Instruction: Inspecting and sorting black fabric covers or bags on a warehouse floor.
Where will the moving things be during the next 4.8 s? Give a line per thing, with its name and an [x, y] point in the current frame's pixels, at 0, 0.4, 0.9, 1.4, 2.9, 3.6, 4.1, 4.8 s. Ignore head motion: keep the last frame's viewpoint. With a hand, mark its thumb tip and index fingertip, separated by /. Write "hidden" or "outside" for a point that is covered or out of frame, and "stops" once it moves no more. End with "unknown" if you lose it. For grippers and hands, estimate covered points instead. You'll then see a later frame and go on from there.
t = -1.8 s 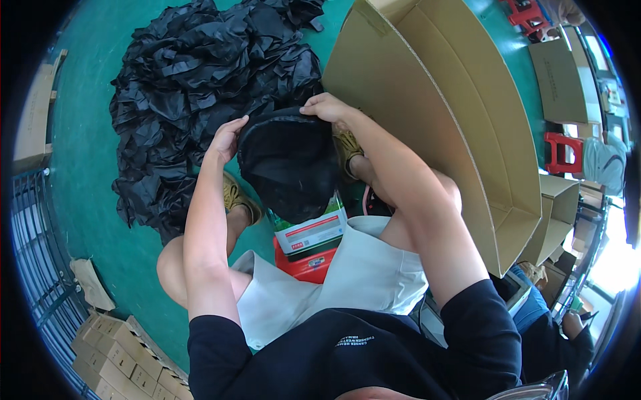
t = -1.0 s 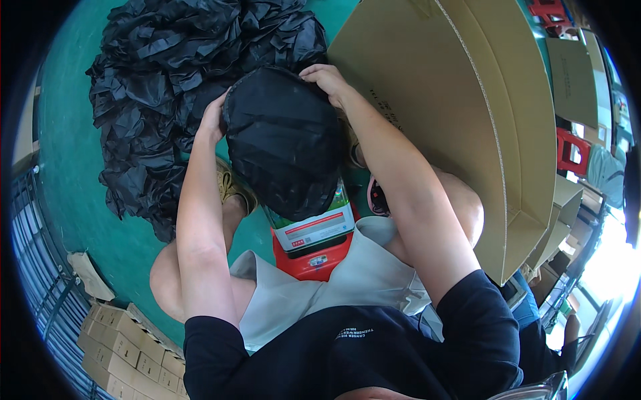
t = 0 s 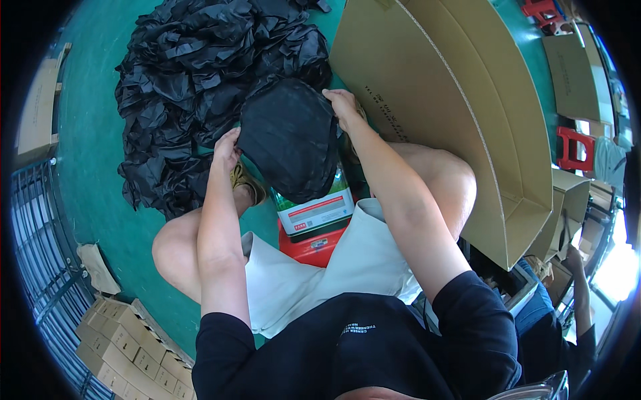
left hand: [239, 128]/[241, 127] [246, 128]/[240, 128] [253, 132]/[245, 136] [255, 145]/[241, 146] [313, 185]/[284, 151] [303, 184]/[293, 160] [295, 163]/[282, 169] [311, 194]/[304, 189]
right hand: [324, 94]/[326, 94] [328, 118]/[338, 111] [335, 117]/[344, 114] [333, 125]/[340, 120] [313, 178]/[301, 137] [335, 114]/[332, 87] stops

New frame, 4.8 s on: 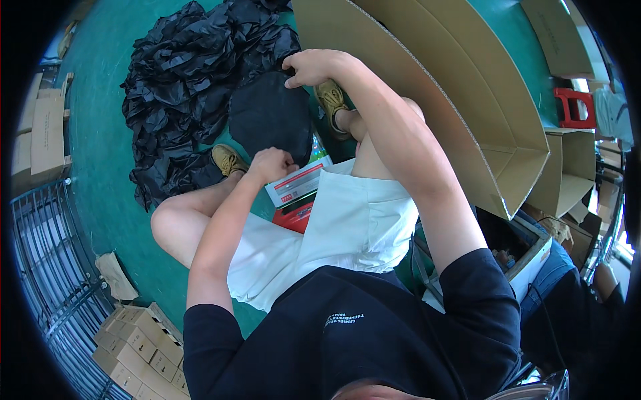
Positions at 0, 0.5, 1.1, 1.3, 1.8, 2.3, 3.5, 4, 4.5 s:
black fabric cover: hidden hidden [251, 93] [238, 87] [191, 29] [220, 51] [191, 79] [208, 70] [238, 49]
left hand: [292, 167]/[287, 164] [226, 104]/[226, 108] [243, 97]/[243, 105] [226, 79]/[228, 84] [190, 51]/[189, 62] [182, 62]/[187, 67] [146, 63]/[160, 54] [165, 54]/[181, 53] [201, 88]/[205, 71]
right hand: [288, 86]/[286, 66] [294, 85]/[290, 66] [304, 80]/[301, 65] [292, 82]/[290, 66] [232, 50]/[224, 60] [233, 53]/[226, 44] [219, 58]/[213, 55] [241, 44]/[223, 41] [267, 12]/[256, 6]

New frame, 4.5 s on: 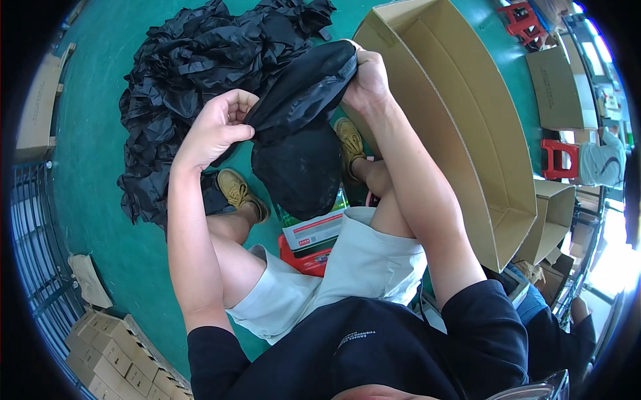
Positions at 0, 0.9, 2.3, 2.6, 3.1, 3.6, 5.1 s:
black fabric cover: [302, 90] [268, 92] [293, 103] [275, 89] [271, 94] [295, 142] [298, 158]
left hand: [256, 127]/[261, 106] [180, 83]/[204, 65] [228, 102]/[231, 101] [188, 88]/[201, 84] [188, 81]/[211, 79] [245, 153]/[248, 156] [253, 127]/[257, 133]
right hand: [343, 57]/[336, 46] [355, 48]/[333, 37] [340, 53]/[319, 51] [345, 47]/[324, 44] [334, 46]/[320, 48] [342, 105]/[331, 108] [331, 123]/[335, 122]

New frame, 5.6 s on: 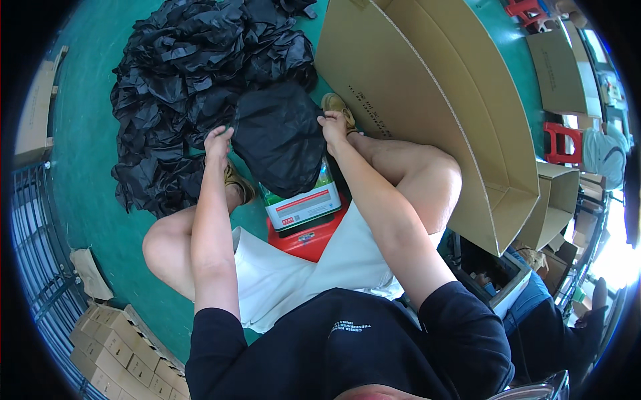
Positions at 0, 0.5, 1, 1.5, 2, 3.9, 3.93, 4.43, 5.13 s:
black fabric cover: hidden hidden hidden hidden hidden hidden hidden [191, 203] [200, 189]
left hand: [233, 129]/[226, 127] [232, 140]/[226, 143] [254, 135]/[235, 124] [301, 167]/[270, 143] [289, 182]/[289, 177] unknown
right hand: [317, 117]/[325, 112] [312, 130]/[318, 127] [310, 137]/[317, 133] [298, 143]/[301, 134] [291, 115]/[289, 94] unknown

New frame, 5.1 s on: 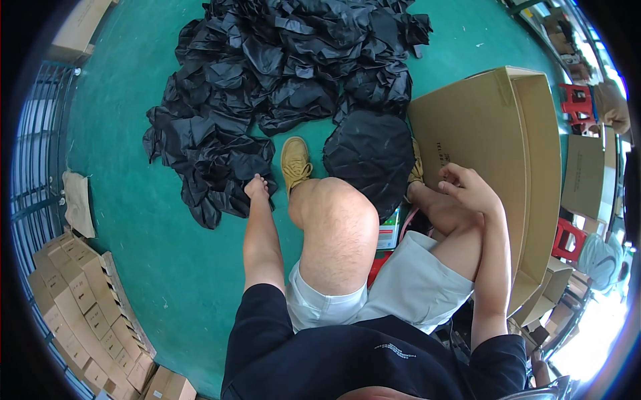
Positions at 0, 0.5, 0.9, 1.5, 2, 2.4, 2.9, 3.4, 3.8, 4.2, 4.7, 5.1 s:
black fabric cover: [245, 170] [263, 92] [441, 114] [432, 116] [418, 100] [406, 88] [414, 101] [421, 93] [415, 136] [418, 144] [445, 128] [433, 124]
left hand: [256, 171]/[259, 175] [241, 89]/[247, 102] [446, 159]/[434, 154] [422, 130]/[419, 127] [371, 68]/[356, 62] [337, 28]/[355, 28] [394, 62]/[400, 59] [376, 90]/[379, 87] [427, 133]/[418, 126] [387, 84]/[391, 80] [358, 75]/[354, 79] [392, 91]/[385, 89]
right hand: [443, 184]/[443, 177] [418, 160]/[413, 152] [452, 112]/[441, 100] [432, 109]/[425, 106] [469, 121]/[457, 101] [469, 105]/[469, 98] [474, 105]/[477, 99] [450, 108]/[464, 84] [429, 114]/[423, 104] [468, 98]/[456, 95] [492, 100]/[477, 91] [489, 105]/[471, 92]

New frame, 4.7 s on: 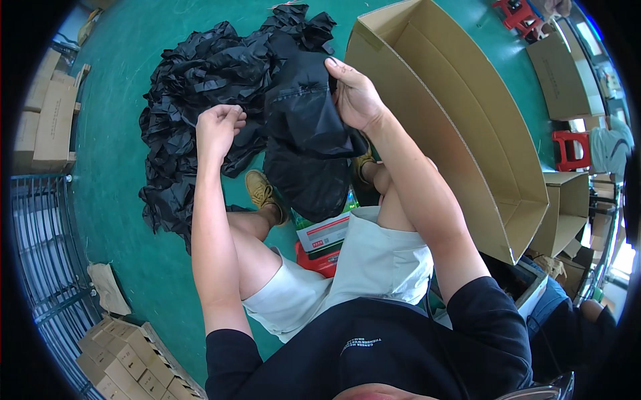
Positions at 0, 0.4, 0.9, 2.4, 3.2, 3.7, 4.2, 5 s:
black fabric cover: [309, 108] [307, 110] [319, 117] [298, 117] [283, 103] [305, 163] [296, 123] [305, 168]
left hand: [239, 107]/[242, 111] [266, 105]/[267, 105] [290, 113]/[303, 110] [244, 116]/[260, 126] [193, 111]/[213, 91] [243, 158]/[250, 162] [257, 127]/[265, 129] [262, 151]/[261, 154]
right hand: [330, 60]/[314, 62] [329, 65]/[307, 67] [334, 67]/[309, 71] [338, 57]/[331, 68] [349, 57]/[335, 61] [352, 124]/[352, 132] [323, 111]/[322, 114] [336, 133]/[342, 134]

